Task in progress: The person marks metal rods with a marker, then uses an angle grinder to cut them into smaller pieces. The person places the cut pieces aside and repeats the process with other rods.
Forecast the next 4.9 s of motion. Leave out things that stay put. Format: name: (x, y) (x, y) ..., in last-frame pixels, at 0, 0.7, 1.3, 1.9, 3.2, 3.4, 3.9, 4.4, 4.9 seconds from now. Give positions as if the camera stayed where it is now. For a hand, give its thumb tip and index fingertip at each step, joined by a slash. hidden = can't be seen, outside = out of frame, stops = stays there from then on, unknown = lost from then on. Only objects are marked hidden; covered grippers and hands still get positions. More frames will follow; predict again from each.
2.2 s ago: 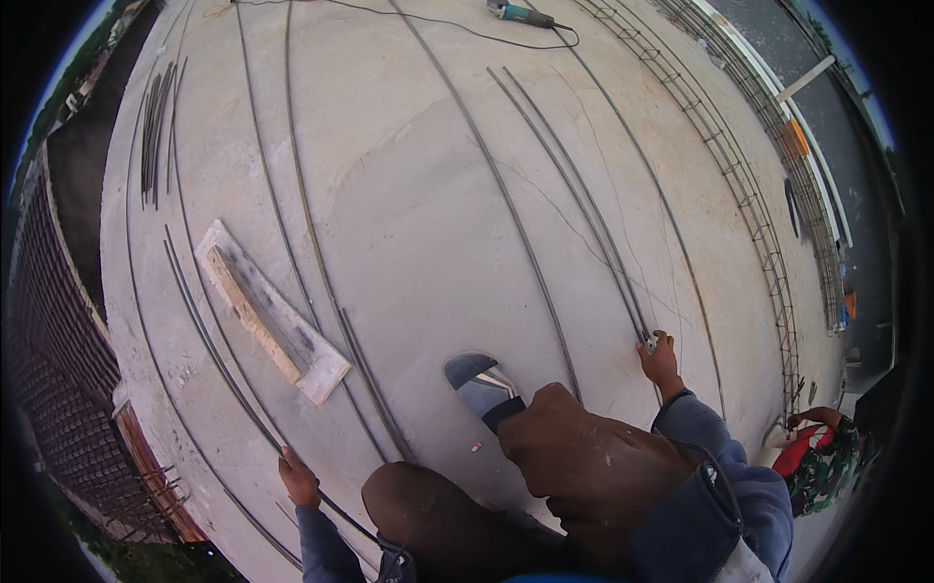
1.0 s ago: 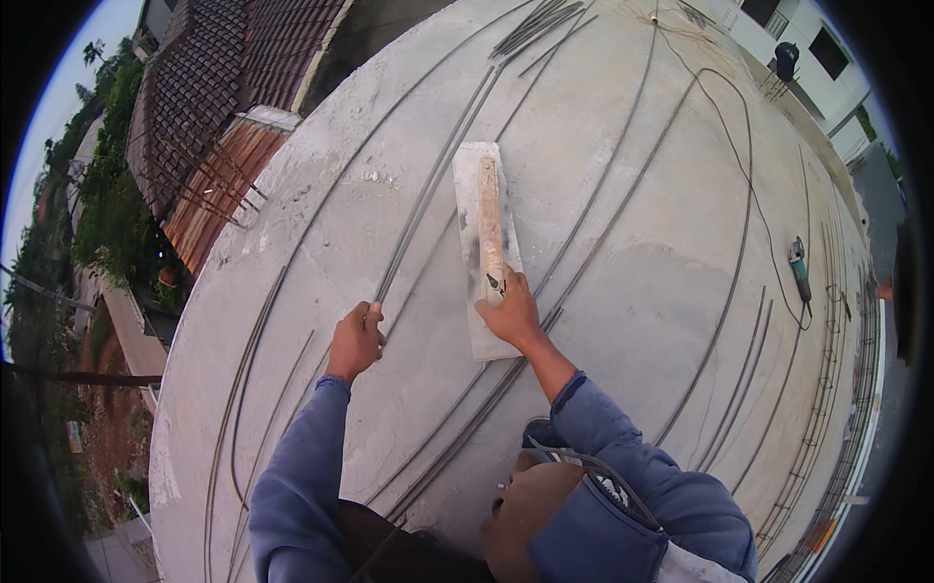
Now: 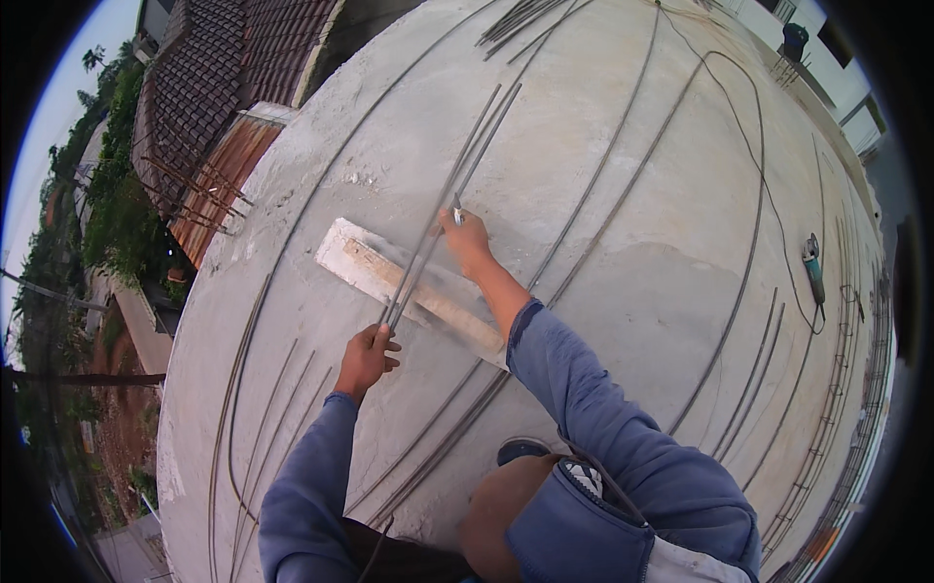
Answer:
black and white marker: (458, 213) (449, 240) (480, 312) (395, 389) (512, 409) (511, 406) (519, 405) (431, 212) (461, 159)
wooden plastering float: (416, 296) (416, 296) (427, 290) (351, 368) (341, 403) stops
pair of long metal rods: (385, 326) (389, 322) (363, 394) (354, 396) (340, 430) (340, 430) (340, 430) (332, 404) (362, 351)
short straight metal rod: (460, 427) (460, 427) (460, 427) (460, 427) (459, 437) (454, 450) (466, 460) (392, 290) (418, 250)
left hand: (386, 322)/(393, 334) (390, 322)/(393, 334) (351, 406)/(355, 427) (341, 405)/(345, 426) (391, 513)/(382, 503) (359, 509)/(353, 504) (405, 532)/(394, 527) (319, 421)/(314, 418) (364, 351)/(357, 345)
right hand: (441, 205)/(438, 223) (433, 250)/(450, 258) (476, 329)/(471, 297) (397, 402)/(387, 374) (504, 403)/(493, 399) (504, 402)/(498, 396) (507, 403)/(501, 394) (429, 216)/(421, 201) (456, 162)/(454, 146)

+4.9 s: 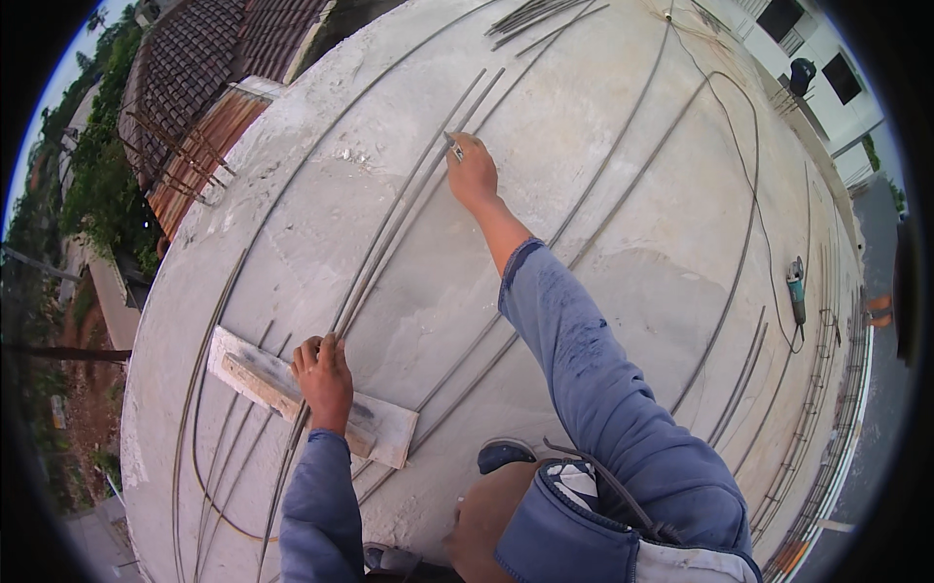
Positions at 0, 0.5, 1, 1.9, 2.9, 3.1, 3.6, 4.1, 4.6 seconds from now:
black and white marker: (455, 149) (457, 144) (468, 133) (270, 404) (263, 411) (263, 409) (263, 364) (387, 270) (465, 300)
pair of long metal rods: (333, 343) (335, 334) (342, 344) (341, 396) (334, 403) (334, 403) (326, 409) (309, 400) (400, 253)
short straight metal rod: (400, 240) (400, 234) (405, 226) (384, 268) (382, 258) (384, 257) (388, 249) (374, 279) (497, 274)
left hand: (338, 344)/(330, 336) (342, 334)/(334, 338) (351, 329)/(339, 323) (377, 325)/(355, 303) (367, 317)/(349, 297) (365, 314)/(351, 296) (356, 315)/(355, 309) (340, 321)/(336, 335) (445, 354)/(431, 367)
right hand: (449, 152)/(449, 134) (452, 144)/(450, 133) (451, 146)/(468, 115) (281, 436)/(292, 418) (278, 433)/(281, 415) (272, 427)/(273, 410) (252, 378)/(246, 368) (357, 266)/(361, 254) (447, 299)/(456, 290)

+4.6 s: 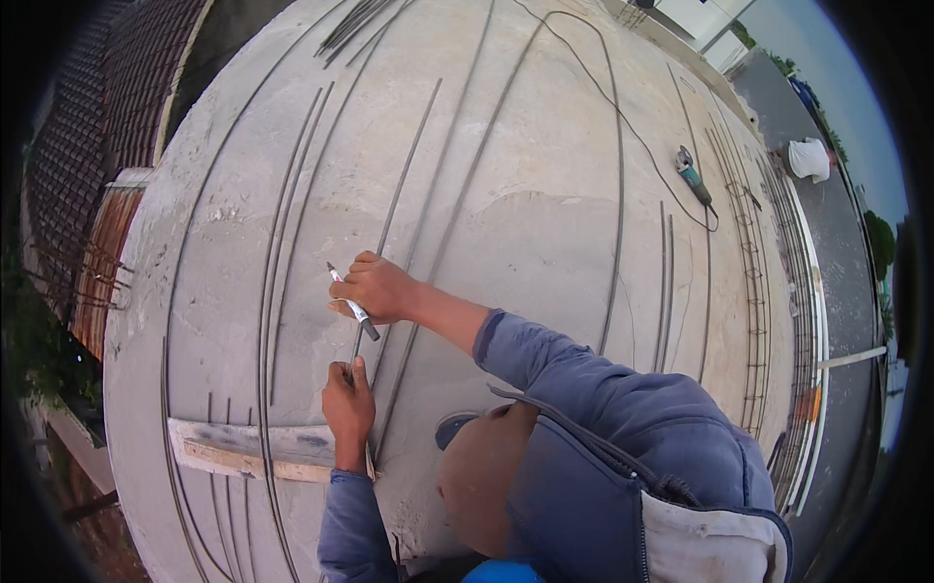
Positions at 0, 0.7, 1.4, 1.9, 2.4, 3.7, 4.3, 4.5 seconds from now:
black and white marker: (353, 303) (393, 263) (625, 453) (621, 520) (598, 519) (617, 517) (614, 487) (551, 483)
short straight metal rod: (376, 270) (405, 253) (507, 290) (596, 384) (601, 430) (623, 464) (627, 445) (627, 445)
pair of straight metal rods: (663, 335) (663, 335) (663, 335) (648, 531) (652, 519) (634, 519) (637, 504) (637, 504)
left hand: (358, 359)/(353, 377) (382, 351)/(380, 366) (504, 286)/(513, 278) (593, 375)/(598, 376) (593, 417)/(592, 425) (615, 468)/(612, 460) (420, 476)/(395, 467) (254, 529)/(250, 527)
right hand: (337, 309)/(342, 298) (378, 263)/(383, 259) (618, 447)/(624, 442) (614, 518)/(624, 513) (595, 521)/(601, 517) (612, 512)/(615, 509) (598, 486)/(607, 480) (537, 489)/(540, 479)

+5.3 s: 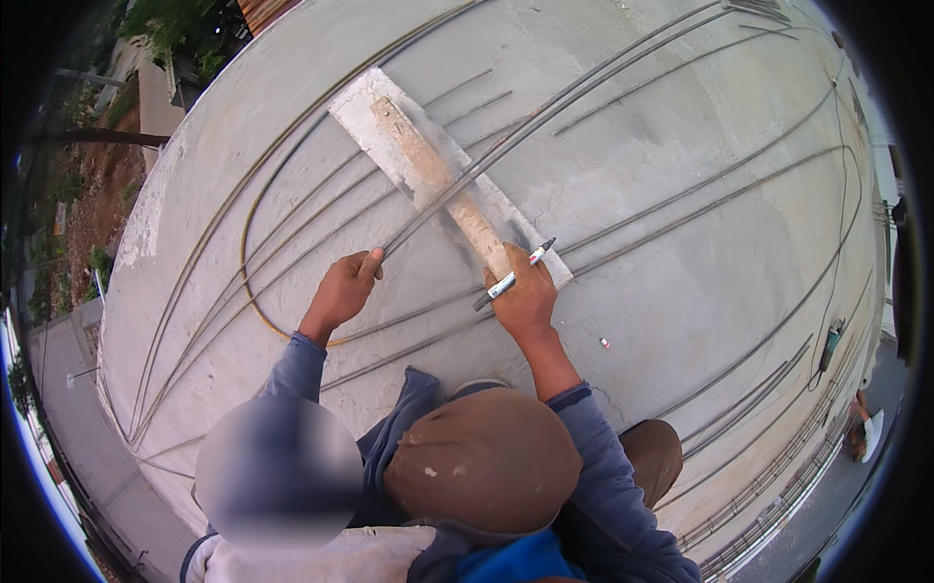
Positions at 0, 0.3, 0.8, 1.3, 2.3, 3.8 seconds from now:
black and white marker: (514, 275) (516, 269) (680, 460) (646, 454) (595, 409) (390, 292)
pair of long metal rods: (394, 243) (404, 235) (489, 169) (464, 260) (323, 363) (303, 345)
short straight metal rod: (744, 399) (744, 399) (744, 399) (744, 399) (442, 375) (341, 311)
left hand: (380, 248)/(374, 280) (381, 247)/(377, 276) (355, 258)/(342, 242) (382, 347)/(372, 331) (347, 410)/(323, 394) (320, 362)/(312, 351)
right hand: (493, 271)/(508, 243) (485, 282)/(502, 250) (677, 452)/(684, 453) (647, 446)/(650, 451) (570, 399)/(585, 414) (378, 304)/(374, 292)

